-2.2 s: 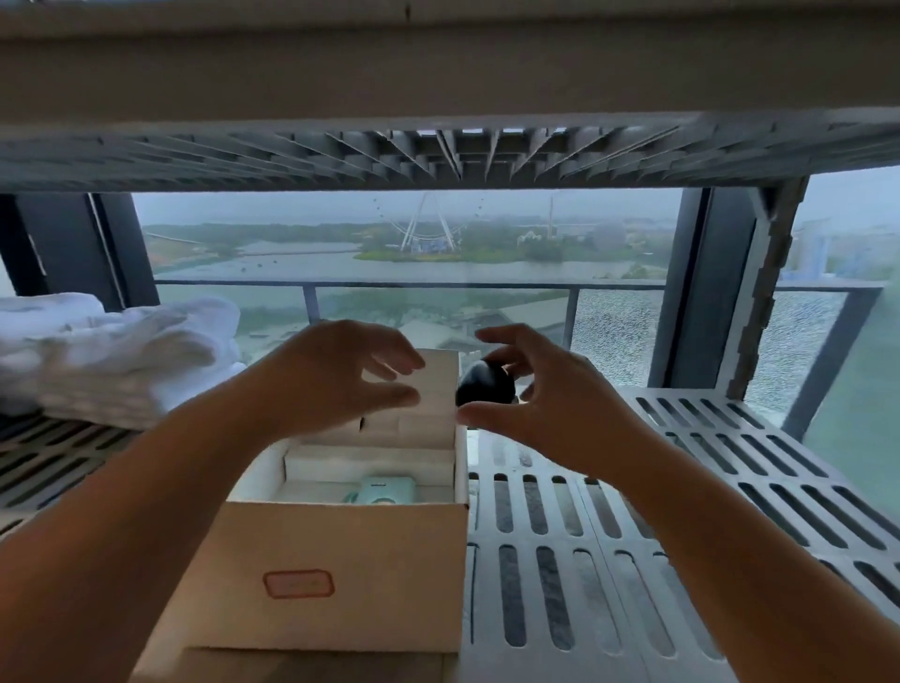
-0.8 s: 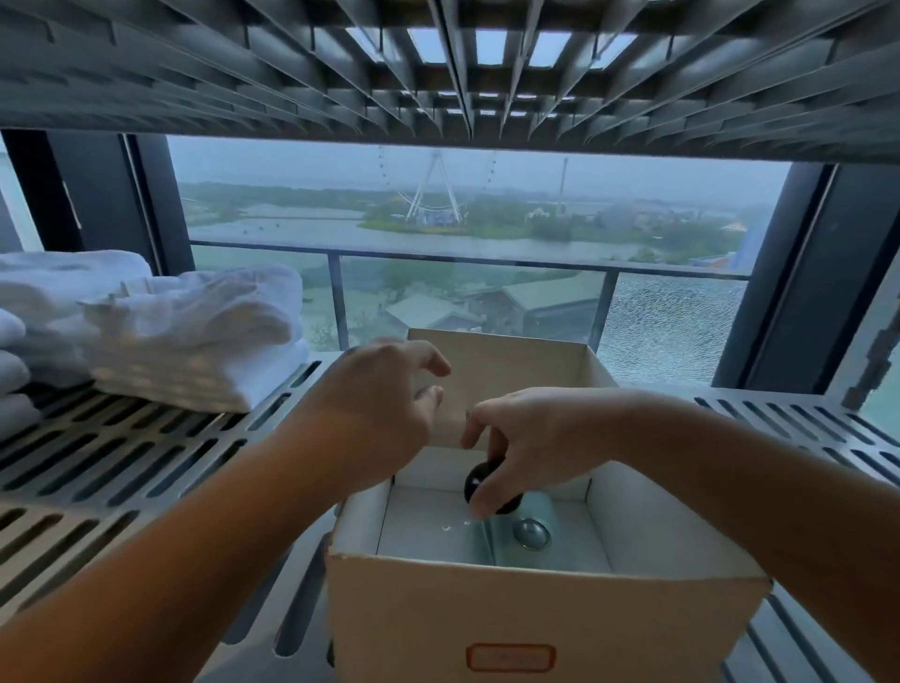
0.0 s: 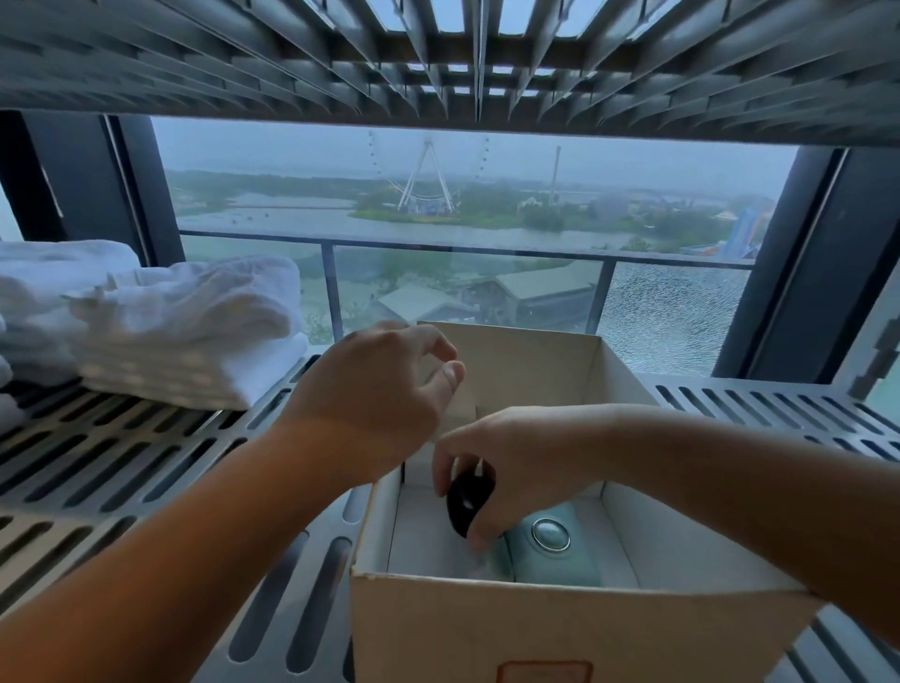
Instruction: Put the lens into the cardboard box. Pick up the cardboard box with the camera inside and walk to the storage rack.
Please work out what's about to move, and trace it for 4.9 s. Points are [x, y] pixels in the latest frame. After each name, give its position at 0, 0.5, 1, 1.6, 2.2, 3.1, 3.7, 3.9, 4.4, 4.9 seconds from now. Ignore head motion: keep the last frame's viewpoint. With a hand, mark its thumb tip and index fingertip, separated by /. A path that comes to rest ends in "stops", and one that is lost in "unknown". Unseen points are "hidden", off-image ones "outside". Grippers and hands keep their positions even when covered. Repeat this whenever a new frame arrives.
small black lens: [470, 500] [465, 521] [458, 540] [478, 501] [478, 501] hidden hidden hidden hidden hidden
white cardboard box with red label: [548, 542] [548, 542] [548, 542] [548, 542] [548, 542] [548, 542] [548, 542] [548, 542] [555, 519] [555, 513]
left hand: [459, 358]/[457, 355] [462, 357]/[461, 356] [459, 359]/[457, 365] [444, 354]/[462, 359] [462, 343]/[465, 345] [527, 421]/[494, 397] [552, 551]/[408, 364] [550, 580]/[376, 393] [568, 605]/[396, 430] [563, 605]/[407, 450]
right hand: [465, 551]/[437, 489] [464, 577]/[443, 507] [459, 580]/[475, 531] [477, 450]/[481, 431] [487, 374]/[485, 365] [609, 358]/[575, 369] [781, 471]/[737, 366] [708, 541]/[761, 405] [624, 548]/[685, 464] [616, 551]/[686, 493]

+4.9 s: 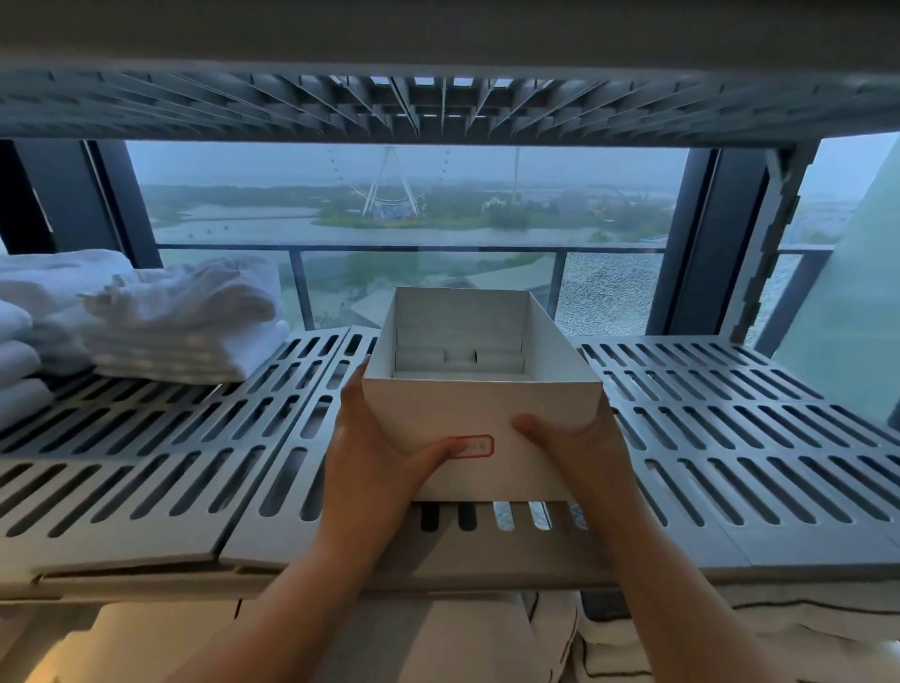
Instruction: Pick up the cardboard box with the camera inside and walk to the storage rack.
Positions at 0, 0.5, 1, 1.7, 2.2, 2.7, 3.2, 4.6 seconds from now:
white cardboard box with red label: [472, 397] [471, 396] [469, 396] [437, 381] [346, 468] hidden hidden hidden
left hand: [475, 444]/[374, 369] [462, 444]/[372, 358] [435, 416]/[370, 353] [416, 435]/[322, 337] [323, 568]/[156, 464] unknown
right hand: [511, 416]/[560, 383] [510, 418]/[564, 376] [592, 383]/[548, 386] [497, 395]/[536, 370] [434, 469]/[455, 388] outside unknown

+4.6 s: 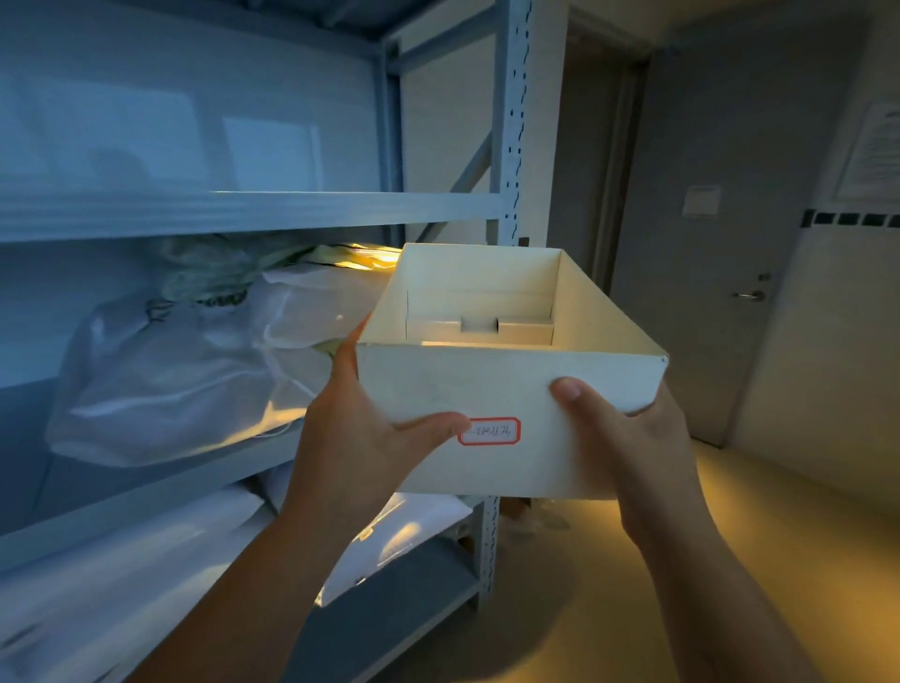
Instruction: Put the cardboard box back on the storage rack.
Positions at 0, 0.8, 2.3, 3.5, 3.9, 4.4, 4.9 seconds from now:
white cardboard box with red label: [499, 373] [514, 233] [468, 159] [453, 151] [451, 153] [445, 155] [444, 155]
left hand: [465, 428]/[389, 333] [501, 241]/[438, 195] [455, 147]/[402, 127] [439, 161]/[406, 121] [443, 172]/[407, 130] [432, 172]/[398, 136] [433, 171]/[396, 140]
right hand: [568, 389]/[599, 352] [554, 211]/[560, 202] [502, 149]/[507, 135] [478, 148]/[488, 144] [474, 150]/[490, 139] [458, 157]/[491, 136] [458, 157]/[486, 138]

